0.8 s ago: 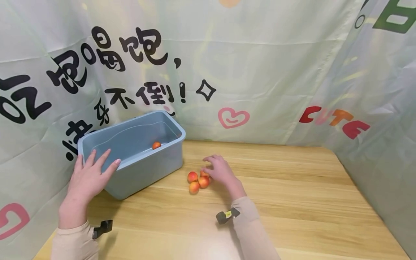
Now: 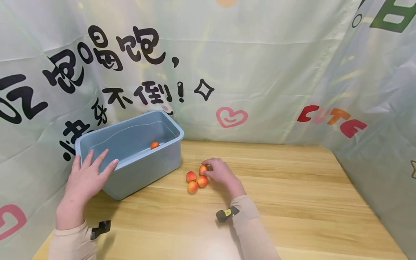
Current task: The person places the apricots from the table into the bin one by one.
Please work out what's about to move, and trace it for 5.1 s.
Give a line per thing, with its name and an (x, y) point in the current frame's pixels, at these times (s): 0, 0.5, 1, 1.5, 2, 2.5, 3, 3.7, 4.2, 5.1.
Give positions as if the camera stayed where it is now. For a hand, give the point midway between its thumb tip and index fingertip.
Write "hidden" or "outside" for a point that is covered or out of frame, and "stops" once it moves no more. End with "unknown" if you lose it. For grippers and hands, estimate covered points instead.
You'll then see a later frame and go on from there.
orange apricot: (203, 170) (204, 170) (204, 166) (201, 158) (194, 153) (186, 146) (177, 139) (169, 135) (161, 143) (161, 143)
right hand: (205, 169) (206, 170) (205, 166) (203, 158) (196, 153) (188, 145) (178, 138) (170, 134) (175, 137) (196, 152)

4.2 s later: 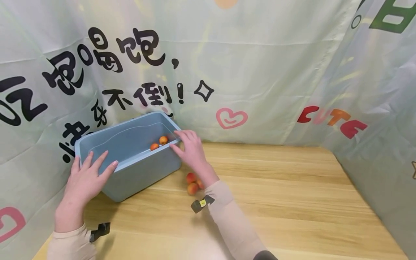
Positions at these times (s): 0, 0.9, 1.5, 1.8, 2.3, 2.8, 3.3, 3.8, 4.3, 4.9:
red-orange apricot: (200, 183) (200, 183) (200, 183) (200, 183) (202, 183) (202, 182) (202, 181) (204, 173) (200, 166) (187, 160)
right hand: (175, 138) (196, 154) (204, 165) (204, 171) (204, 181) (204, 183) (204, 183) (206, 175) (203, 168) (190, 161)

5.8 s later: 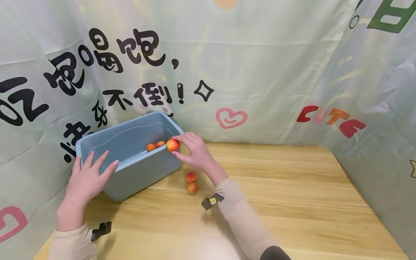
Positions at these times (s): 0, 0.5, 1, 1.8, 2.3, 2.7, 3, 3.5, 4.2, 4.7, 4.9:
red-orange apricot: (173, 145) (164, 143) (158, 142) (122, 162) stops
yellow-orange apricot: (192, 188) (192, 188) (192, 188) (192, 188) (192, 188) (192, 188) (192, 188) (192, 186) (193, 188) (193, 183) (193, 180)
right hand: (175, 146) (166, 143) (162, 141) (171, 148) (179, 161) (183, 171) (185, 181) (192, 188) (195, 189) (194, 185) (193, 183)

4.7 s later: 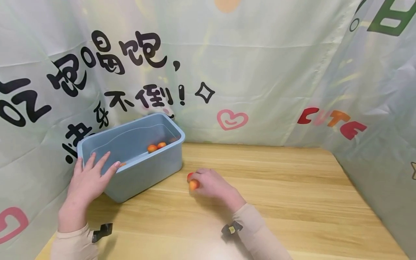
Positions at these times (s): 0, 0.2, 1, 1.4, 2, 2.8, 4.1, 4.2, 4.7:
yellow-orange apricot: (194, 184) (193, 181) (184, 168) (177, 160) (171, 153) (163, 141) (136, 155) (136, 155) hidden
right hand: (195, 187) (194, 184) (185, 169) (179, 162) (172, 153) (163, 141) (178, 147) (181, 148) (188, 159)

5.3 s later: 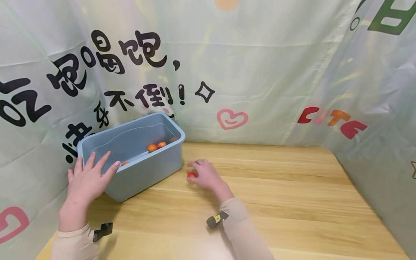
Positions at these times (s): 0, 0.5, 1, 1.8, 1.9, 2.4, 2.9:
reddish apricot: (192, 177) (192, 177) (192, 173) (188, 161) (188, 159) (181, 149) (173, 140)
right hand: (190, 172) (193, 178) (194, 175) (190, 162) (189, 160) (183, 150) (173, 140)

